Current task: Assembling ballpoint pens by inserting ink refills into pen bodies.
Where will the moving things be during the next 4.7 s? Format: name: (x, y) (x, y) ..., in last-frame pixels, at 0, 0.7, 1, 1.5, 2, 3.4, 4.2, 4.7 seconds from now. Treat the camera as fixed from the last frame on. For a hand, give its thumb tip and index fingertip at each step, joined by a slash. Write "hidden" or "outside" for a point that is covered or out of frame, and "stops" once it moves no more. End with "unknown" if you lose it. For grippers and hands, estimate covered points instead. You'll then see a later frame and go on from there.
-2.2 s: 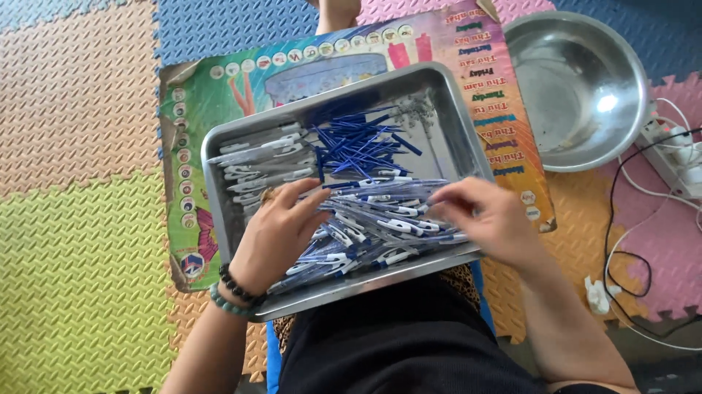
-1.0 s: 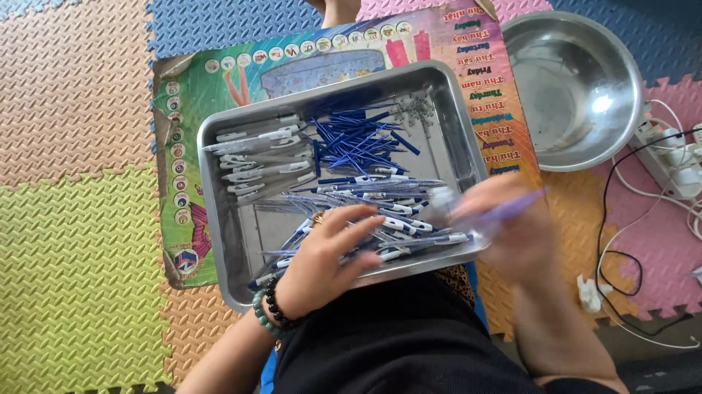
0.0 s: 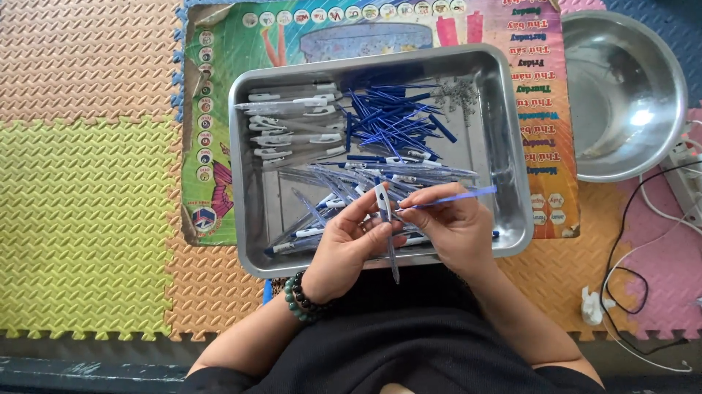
clear pen with white clip: (388, 230) (389, 223) (391, 206) (386, 184) (388, 205) (368, 207) (362, 202) (358, 191)
blue ink refill: (450, 198) (444, 215) (450, 218) (455, 139) (476, 115) (398, 107) (394, 127) (392, 127)
blue pen plunger: hidden hidden hidden (400, 129) (417, 129) hidden hidden hidden
left hand: (387, 225)/(382, 185) (385, 219)/(384, 184) (390, 205)/(389, 166) (385, 176)/(388, 138) (388, 198)/(402, 164) (366, 191)/(379, 148) (358, 181)/(368, 140) (357, 175)/(376, 155)
right hand: (407, 214)/(420, 206) (391, 214)/(405, 212) (397, 200)/(407, 201) (404, 131)/(409, 117) (434, 95)/(420, 104) (396, 117)/(394, 136) (392, 132)/(385, 136) (391, 141)/(382, 146)

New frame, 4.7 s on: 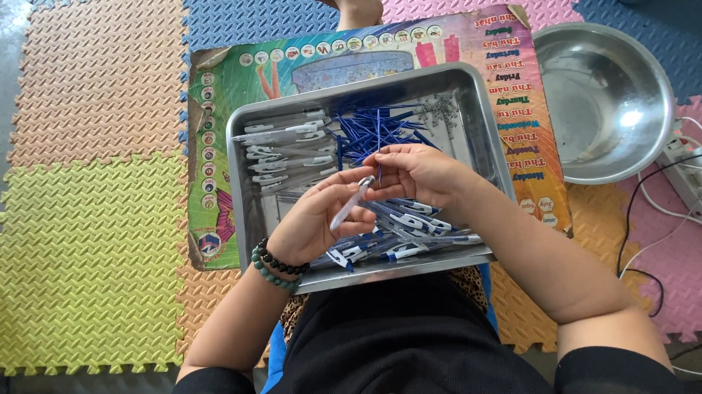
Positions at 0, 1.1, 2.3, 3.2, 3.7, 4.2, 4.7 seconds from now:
clear pen with white clip: (351, 204) (295, 177) (337, 140) (435, 99) (448, 103) stops
blue ink refill: (380, 142) (371, 185) hidden hidden hidden hidden hidden
left hand: (348, 188)/(367, 169) (324, 180)/(335, 171) (347, 149)/(355, 120) (430, 129)/(442, 112) (442, 128)/(454, 110) stops
right hand: (380, 155)/(372, 161) (370, 179)/(361, 184) (524, 62)/(518, 53) (534, 40)/(543, 16) (509, 26)/(525, 14) (512, 28)/(530, 13) (507, 31)/(525, 15)

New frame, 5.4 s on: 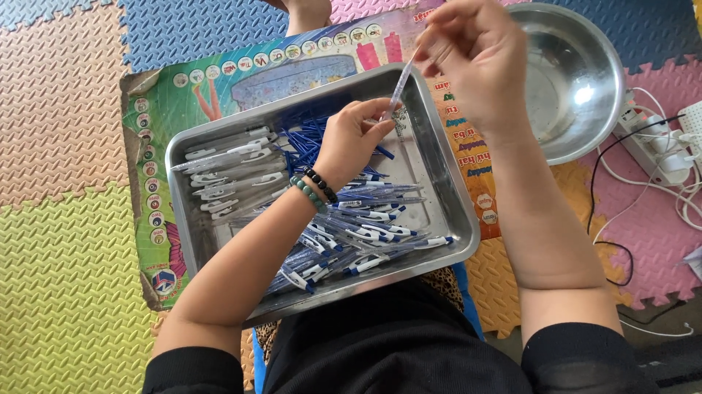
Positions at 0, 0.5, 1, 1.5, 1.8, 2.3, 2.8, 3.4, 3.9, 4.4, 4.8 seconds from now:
clear pen with white clip: (395, 98) (401, 96) (401, 95) (402, 91) (402, 93) (404, 91) (383, 84) (259, 142) (220, 153) (211, 158) (211, 158)
left hand: (390, 127)/(398, 104) (396, 121)/(403, 100) (396, 123)/(403, 102) (396, 119)/(403, 98) (397, 122)/(404, 101) (399, 120)/(406, 100) (383, 113)/(390, 88) (254, 170)/(258, 145) (204, 178)/(218, 164) (240, 198)/(247, 192) (258, 242)/(265, 245)
right hand: (424, 35)/(432, 22) (442, 18)/(449, 11) (443, 19)/(451, 9) (429, 27)/(430, 31) (423, 41)/(429, 39) (432, 24)/(433, 27) outside (389, 135)/(386, 135) (393, 132)/(395, 124) (368, 173)/(373, 171) (363, 193)/(367, 188)

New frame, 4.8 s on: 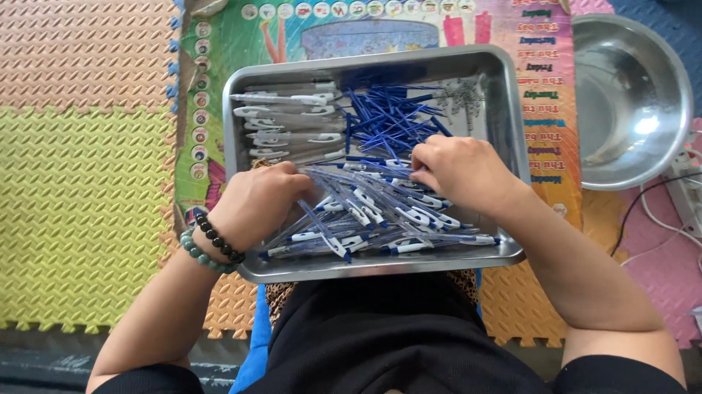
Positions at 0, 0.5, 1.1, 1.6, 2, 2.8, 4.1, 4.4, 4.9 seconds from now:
clear pen with white clip: (324, 230) (324, 230) (326, 235) (379, 211) (381, 214) (384, 216) (378, 228) (373, 217) (350, 215)
blue ink refill: hidden hidden (458, 187) (447, 208) (436, 223) (436, 236) (472, 86) (427, 128) (418, 143)
blue pen plunger: hidden hidden hidden (381, 163) (378, 169) (380, 171) (410, 113) hidden hidden
left hand: (301, 199)/(307, 204) (324, 199)/(333, 198) (323, 239)/(333, 240) (382, 221)/(374, 168) (385, 224)/(376, 180) (392, 225)/(380, 174) (381, 232)/(387, 189) (369, 199)/(362, 159) (344, 189)/(359, 184)
right hand: (417, 173)/(422, 169) (421, 182)/(424, 176) (415, 204)/(423, 198) (392, 210)/(407, 203) (384, 214)/(399, 212) (385, 217)/(400, 222) (411, 89)/(414, 98) (373, 130)/(379, 157) (384, 137)/(379, 161)

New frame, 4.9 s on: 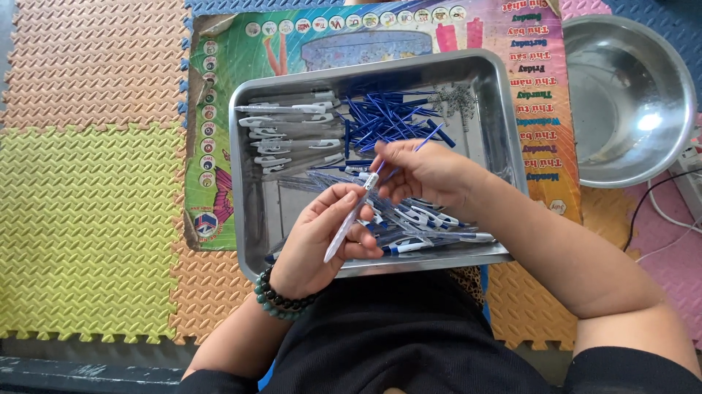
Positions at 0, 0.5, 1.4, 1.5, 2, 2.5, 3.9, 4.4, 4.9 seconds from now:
clear pen with white clip: (350, 218) (344, 227) (280, 139) (264, 134) (247, 142) (267, 133) (288, 106) hidden hidden
clear pen with white clip: hidden hidden hidden hidden hidden hidden hidden (407, 201) (382, 171)
blue ink refill: (417, 148) (441, 124) (383, 158) (369, 165) (349, 180) (339, 184) (382, 80) (463, 103) (439, 133)
blue ink refill: (380, 167) (395, 144) hidden hidden hidden hidden hidden hidden hidden
left hand: (345, 194)/(359, 188) (341, 201)/(355, 196) (287, 161)/(268, 129) (272, 157)/(258, 130) (259, 163)/(248, 138) (262, 146)/(267, 129) (378, 205)/(381, 196) (396, 203)/(416, 195) (381, 169)/(375, 125)
right hand: (383, 143)/(379, 167) (412, 111)/(403, 129) (360, 143)/(364, 145) (349, 162)/(352, 156) (336, 176)/(337, 171) (334, 172)/(334, 167) (390, 110)/(391, 85) (416, 132)/(424, 119) (388, 152)/(401, 141)

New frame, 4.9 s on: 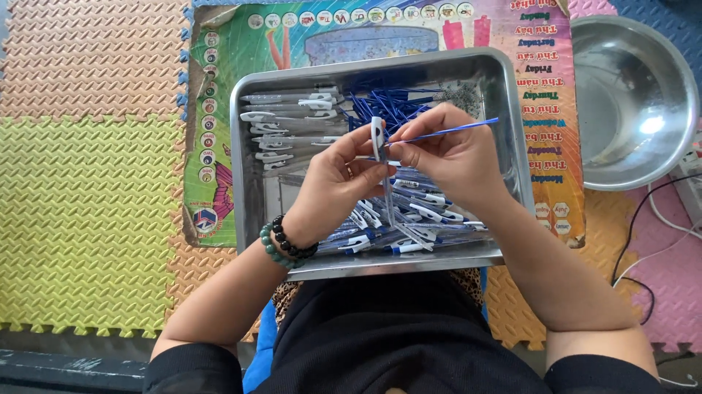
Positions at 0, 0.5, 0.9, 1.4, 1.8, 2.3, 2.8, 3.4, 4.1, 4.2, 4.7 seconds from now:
clear pen with white clip: (384, 170) (382, 173) (381, 172) (382, 181) (386, 193) (383, 204) (368, 184) (356, 186) (286, 98) (277, 92) (269, 88)
blue ink refill: (442, 132) (437, 146) (422, 179) hidden hidden hidden hidden hidden hidden hidden hidden
blue ink refill: hidden hidden hidden hidden hidden hidden hidden (409, 115) (488, 62) (489, 61) (476, 68)
blue pen plunger: hidden hidden hidden hidden (400, 139) (412, 121) hidden hidden hidden hidden hidden
left hand: (383, 168)/(378, 123) (385, 169)/(375, 125) (383, 162)/(372, 125) (387, 176)/(383, 134) (391, 191)/(393, 149) (387, 198)/(395, 143) (369, 157)/(384, 147) (362, 160)/(376, 150) (281, 104)/(289, 94) (287, 106)/(294, 96) (332, 158)/(339, 143)
right hand: (390, 150)/(404, 140) (384, 158)/(396, 153) (389, 160)/(382, 163) (405, 112)/(393, 119) (403, 123)/(400, 132) (429, 92)/(421, 97) (390, 137)/(375, 156) (411, 114)/(390, 126) (478, 80)/(474, 78) (476, 80)/(473, 77) (452, 103)/(456, 94)

